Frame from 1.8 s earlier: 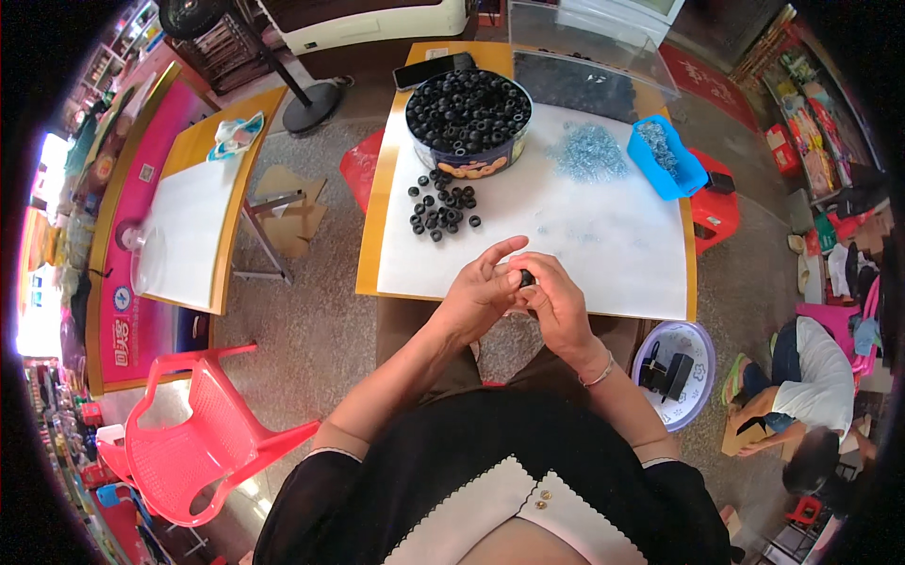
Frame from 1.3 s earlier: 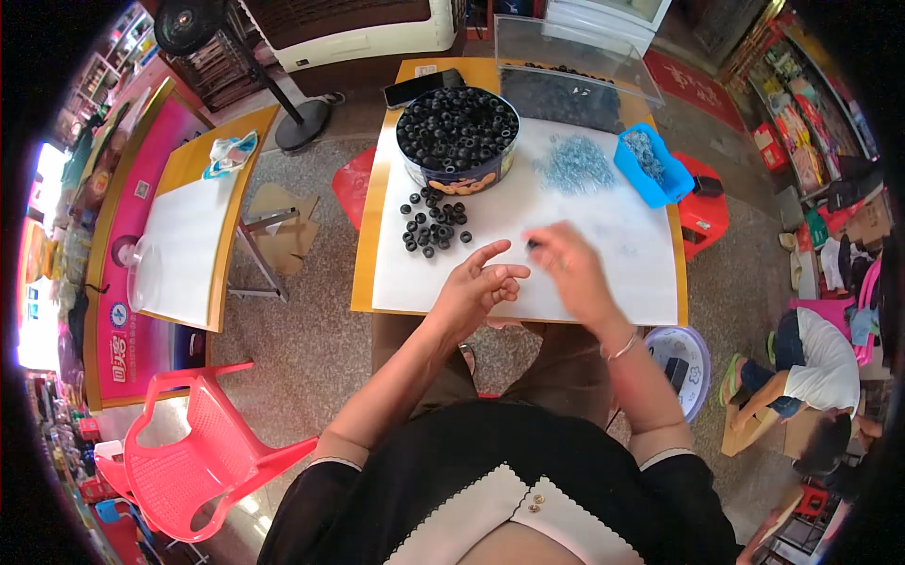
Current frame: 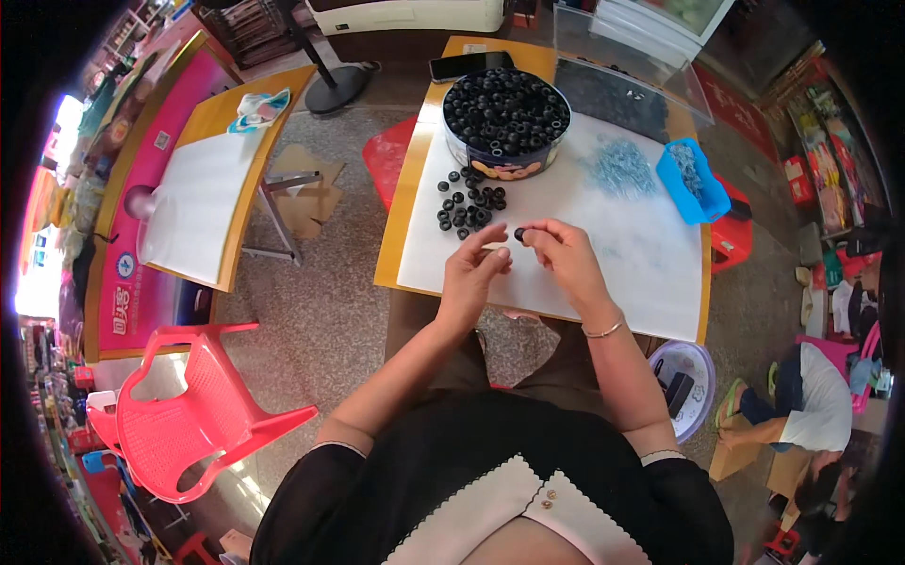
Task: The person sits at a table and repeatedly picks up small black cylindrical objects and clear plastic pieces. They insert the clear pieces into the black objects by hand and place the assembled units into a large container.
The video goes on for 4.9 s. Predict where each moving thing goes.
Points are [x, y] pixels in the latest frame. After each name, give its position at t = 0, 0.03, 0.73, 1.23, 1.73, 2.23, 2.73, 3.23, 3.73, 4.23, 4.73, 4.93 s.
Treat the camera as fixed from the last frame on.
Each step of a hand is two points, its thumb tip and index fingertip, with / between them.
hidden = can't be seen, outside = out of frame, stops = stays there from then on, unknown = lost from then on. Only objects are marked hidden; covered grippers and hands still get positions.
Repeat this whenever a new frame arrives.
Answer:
black cylindrical cap: [520, 234] [522, 239] [527, 249] [538, 259] [540, 260] [539, 266] [540, 260] [542, 259] [542, 261] [539, 259] [537, 257] [534, 253]
left hand: [507, 252]/[508, 235] [512, 251]/[511, 231] [516, 251]/[525, 238] [526, 260]/[535, 250] [531, 261]/[541, 251] [533, 266]/[542, 255] [530, 258]/[543, 248] [535, 258]/[546, 251] [536, 263]/[548, 255] unknown
right hand: [526, 236]/[522, 231] [530, 241]/[525, 238] [647, 271]/[645, 271] [587, 275]/[592, 266] [566, 267]/[565, 261] [553, 268]/[551, 261] [550, 253]/[553, 244] [560, 110]/[559, 105] [550, 102]/[549, 103] [528, 105]/[528, 107] [566, 171]/[561, 171] [564, 222]/[551, 216]

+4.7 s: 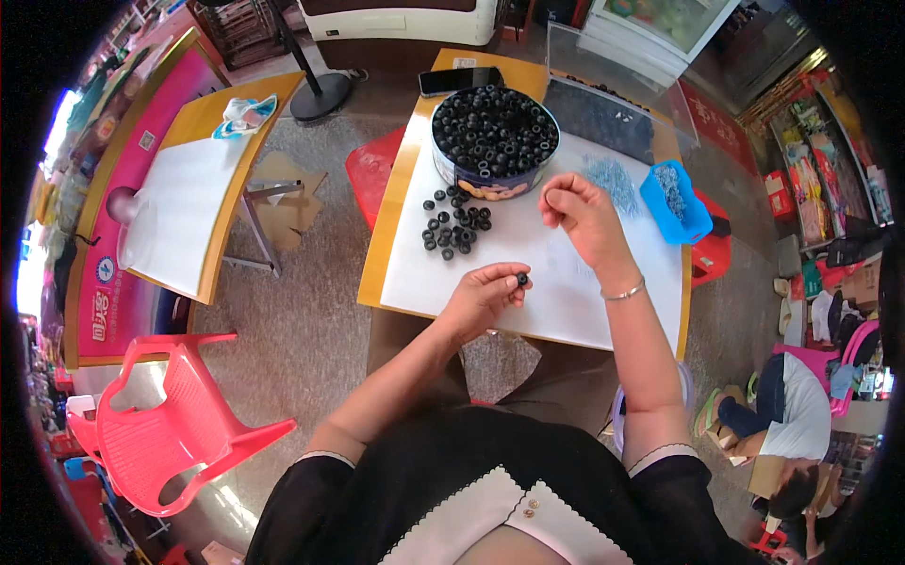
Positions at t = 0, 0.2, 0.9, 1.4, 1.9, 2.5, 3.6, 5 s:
small black insert: hidden [540, 245] [528, 277] [526, 280] hidden hidden hidden hidden
left hand: [514, 279]/[527, 270] [512, 273]/[522, 262] [513, 274]/[521, 266] [515, 276]/[523, 268] [519, 284]/[513, 249] [519, 284]/[519, 252] [515, 275]/[524, 264] [517, 273]/[527, 263]
right hand: [554, 194]/[549, 194] [550, 244]/[537, 238] [537, 279]/[535, 271] [536, 283]/[533, 276] [534, 297]/[521, 277] [529, 297]/[519, 278] [536, 287]/[539, 275] [534, 286]/[535, 276]

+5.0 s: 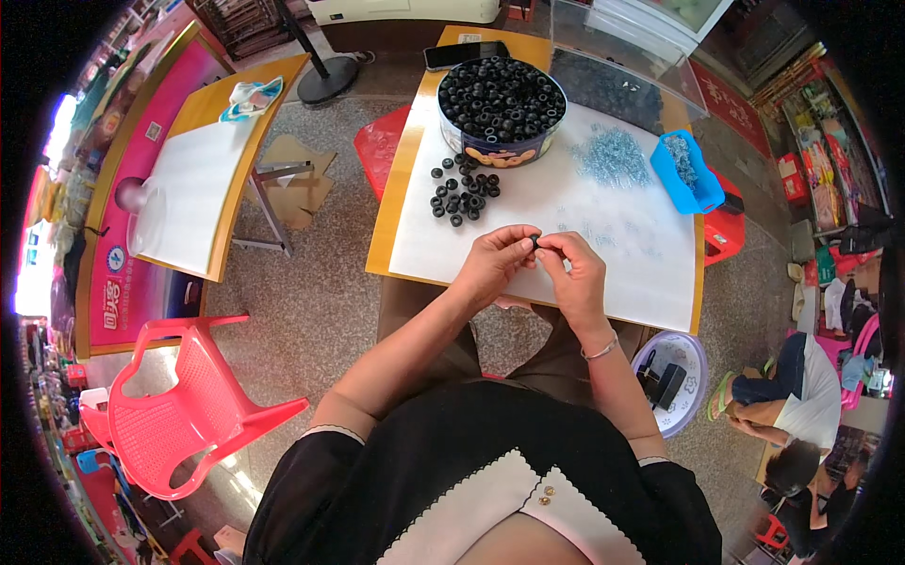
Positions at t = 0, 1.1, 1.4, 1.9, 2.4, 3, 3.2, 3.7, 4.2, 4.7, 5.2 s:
black cylindrical cap: hidden hidden hidden hidden hidden [541, 168] [532, 225] [524, 236] [526, 238] [536, 244] [537, 246]
small clear piece: hidden hidden hidden hidden hidden hidden hidden hidden [597, 240] [551, 247] [541, 246]
left hand: [527, 240]/[537, 231] [528, 248]/[527, 215] [521, 235]/[525, 213] [518, 233]/[528, 218] [521, 237]/[534, 224] [520, 234]/[528, 217] [522, 237]/[529, 220] [519, 239]/[524, 227] [520, 239]/[527, 228] [528, 245]/[537, 236] [530, 246]/[539, 238]
right hand: [544, 251]/[544, 241] [536, 256]/[529, 241] [534, 251]/[528, 230] [639, 95]/[633, 86] [584, 108]/[580, 105] [553, 161]/[546, 176] [543, 219]/[535, 231] [630, 251]/[632, 247] [598, 247]/[603, 245] [557, 252]/[559, 244] [549, 253]/[551, 247]

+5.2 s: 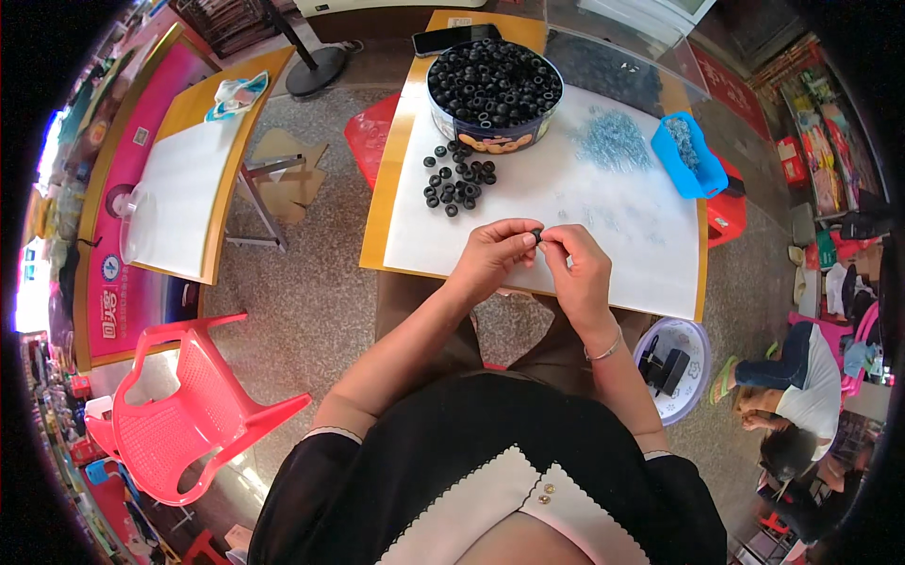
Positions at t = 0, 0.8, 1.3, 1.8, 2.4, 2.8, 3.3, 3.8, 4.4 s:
small black insert: hidden hidden hidden hidden hidden hidden [567, 210] [562, 228] [545, 227]
right hand: [549, 243]/[550, 237] [577, 115]/[577, 114] [536, 74]/[531, 75] [536, 94]/[540, 88] [538, 88]/[531, 87] [548, 71]/[534, 73] [572, 218]/[564, 196] [565, 237]/[558, 218] [551, 234]/[546, 222]

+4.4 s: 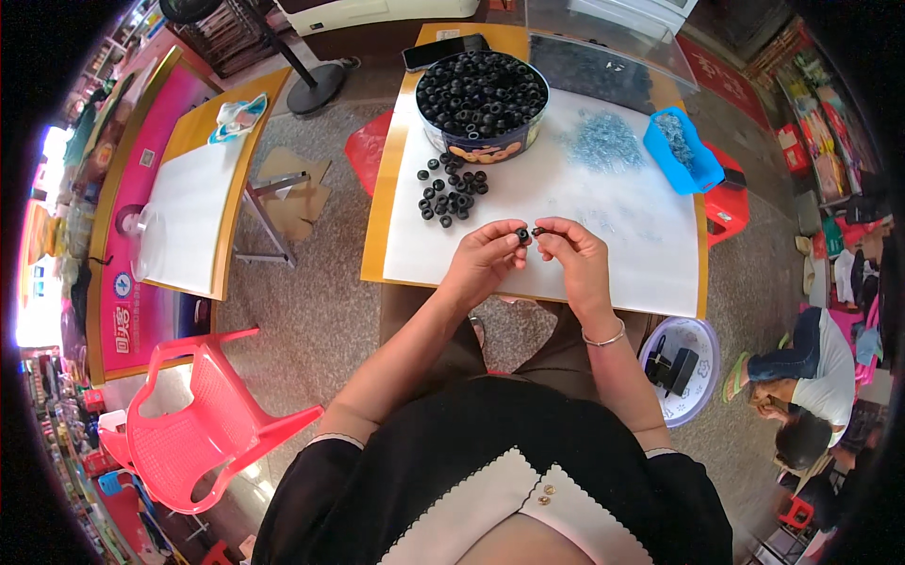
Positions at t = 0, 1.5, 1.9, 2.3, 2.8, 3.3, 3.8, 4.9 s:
black cylindrical cap: [522, 234] [527, 252] [519, 240] [516, 242] [520, 237] [518, 234] [630, 32] hidden
black cylindrical cap: [482, 188] [482, 188] [482, 188] [482, 188] [482, 188] [482, 188] [482, 188] [528, 217]
left hand: [514, 236]/[523, 226] [521, 252]/[517, 210] [512, 236]/[519, 212] [506, 235]/[512, 205] [509, 234]/[519, 208] [509, 230]/[517, 206] [515, 227]/[525, 213] [512, 224]/[518, 210]
right hand: [544, 238]/[539, 226] [536, 259]/[523, 241] [525, 251]/[516, 228] [518, 251]/[510, 228] [522, 245]/[513, 228] [519, 242]/[510, 229] [622, 36]/[627, 22] [539, 220]/[538, 216]

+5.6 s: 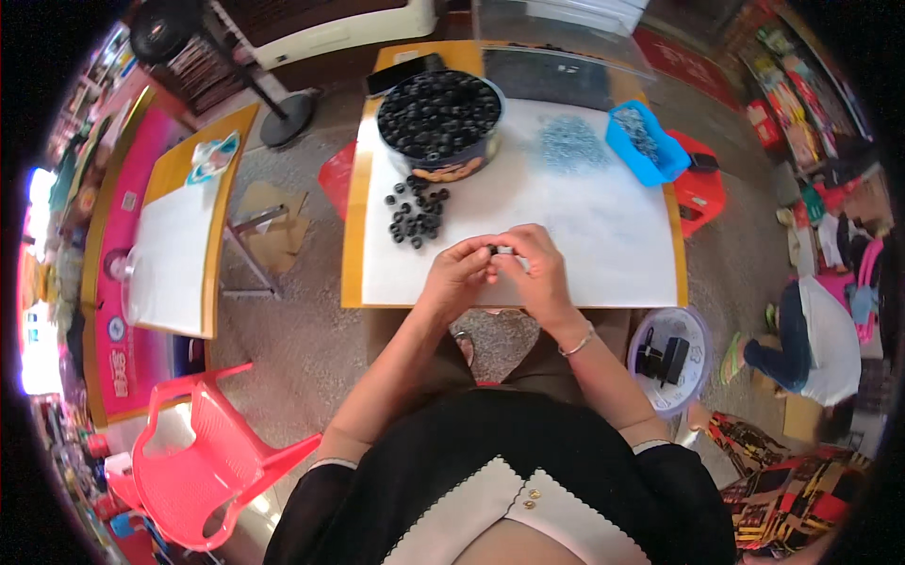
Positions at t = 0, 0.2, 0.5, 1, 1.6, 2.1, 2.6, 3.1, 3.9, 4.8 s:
small black insert: hidden hidden hidden hidden hidden hidden hidden [471, 103] [503, 243] [494, 250]
small clear piece: hidden hidden [608, 239] [529, 249] [494, 250] hidden hidden hidden hidden hidden
right hand: [502, 260]/[498, 242] [532, 264]/[533, 250] [611, 246]/[613, 241] [536, 251]/[536, 243] [499, 256]/[494, 244] [507, 134]/[505, 132] [481, 101]/[474, 103] [480, 98]/[474, 93] [509, 250]/[507, 238] [503, 255]/[501, 246]

